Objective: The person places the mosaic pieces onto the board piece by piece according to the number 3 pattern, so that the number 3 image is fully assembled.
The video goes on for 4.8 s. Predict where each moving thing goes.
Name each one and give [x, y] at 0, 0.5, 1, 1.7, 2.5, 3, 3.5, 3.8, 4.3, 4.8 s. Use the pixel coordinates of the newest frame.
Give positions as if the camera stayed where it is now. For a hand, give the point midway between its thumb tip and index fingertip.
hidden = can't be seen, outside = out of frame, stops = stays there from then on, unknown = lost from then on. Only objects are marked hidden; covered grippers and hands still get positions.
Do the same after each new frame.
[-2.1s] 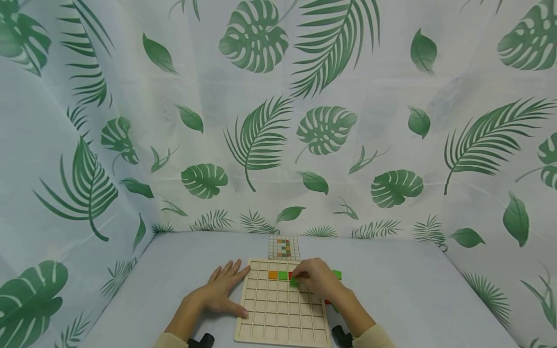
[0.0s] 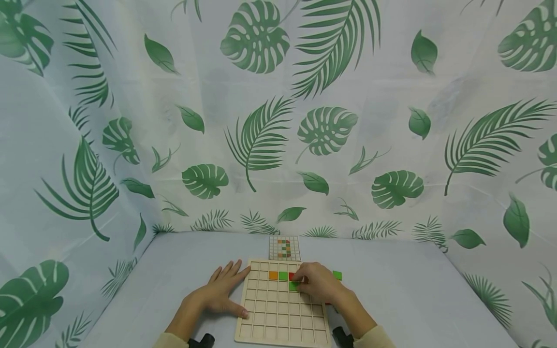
right hand: [303, 285] [310, 278] [318, 273] [329, 272] [341, 282] [343, 285] [344, 285] [343, 285] [343, 285] [340, 277]

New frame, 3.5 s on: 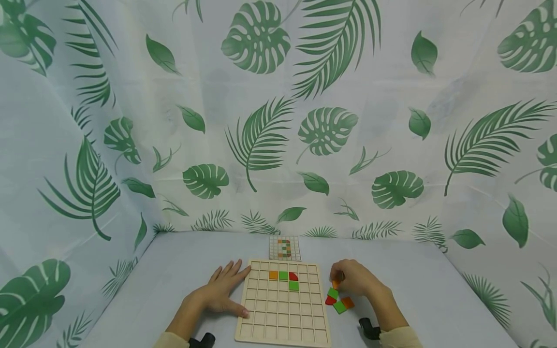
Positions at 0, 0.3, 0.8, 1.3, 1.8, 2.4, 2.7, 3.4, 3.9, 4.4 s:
orange square tile: [336, 284] [336, 283] [335, 284] [334, 277] [324, 272] [308, 276] [304, 278] [299, 282] [296, 286] [295, 288]
right hand: [344, 284] [343, 284] [343, 284] [340, 277] [329, 269] [314, 274] [310, 275] [305, 279] [303, 282] [303, 284]

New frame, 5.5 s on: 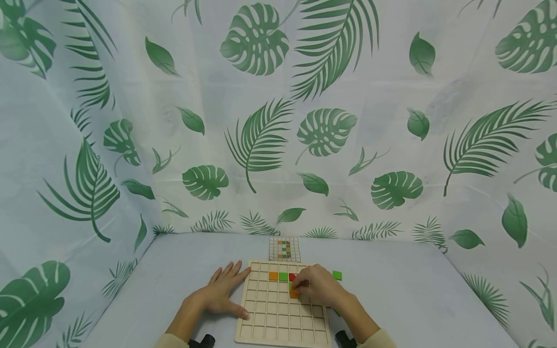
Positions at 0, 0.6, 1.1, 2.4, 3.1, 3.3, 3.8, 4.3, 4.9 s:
right hand: [302, 289] [301, 291] [301, 294] [301, 296] [306, 287] [311, 283] [320, 277] [325, 277] [331, 275]

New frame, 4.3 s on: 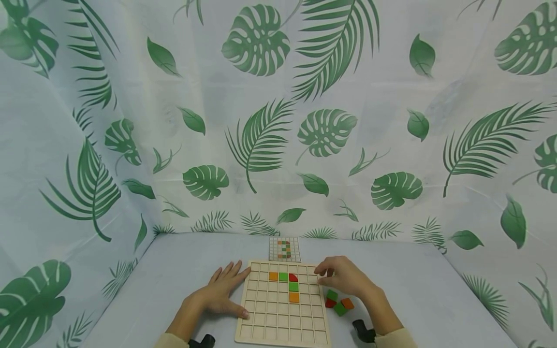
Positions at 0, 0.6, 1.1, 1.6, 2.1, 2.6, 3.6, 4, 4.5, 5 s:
green square tile: [337, 275] [337, 275] [337, 275] [337, 275] [337, 275] [337, 274] [337, 274] [336, 274] [334, 276] [326, 271]
right hand: [325, 277] [331, 276] [337, 274] [340, 272] [341, 275] [342, 276] [342, 278] [342, 277] [342, 277] [333, 271]

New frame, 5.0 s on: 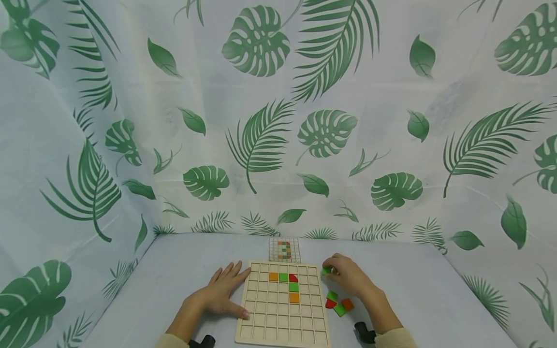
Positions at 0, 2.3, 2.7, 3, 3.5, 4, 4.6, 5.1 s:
green square tile: [326, 272] [296, 279] [293, 281] [290, 287] [287, 295] stops
right hand: [333, 272] [303, 280] [300, 282] [298, 288] [296, 298] stops

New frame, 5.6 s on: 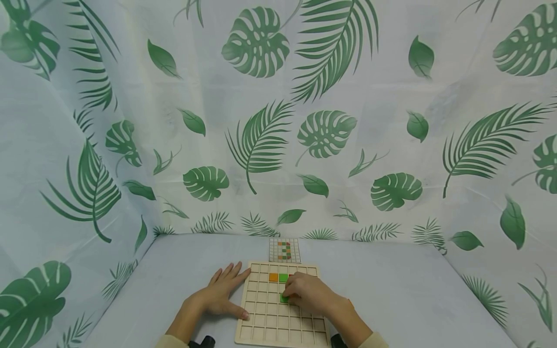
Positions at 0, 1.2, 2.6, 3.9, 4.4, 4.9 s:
right hand: [294, 300] [298, 288] [323, 277] [339, 293] [341, 295] [336, 290]

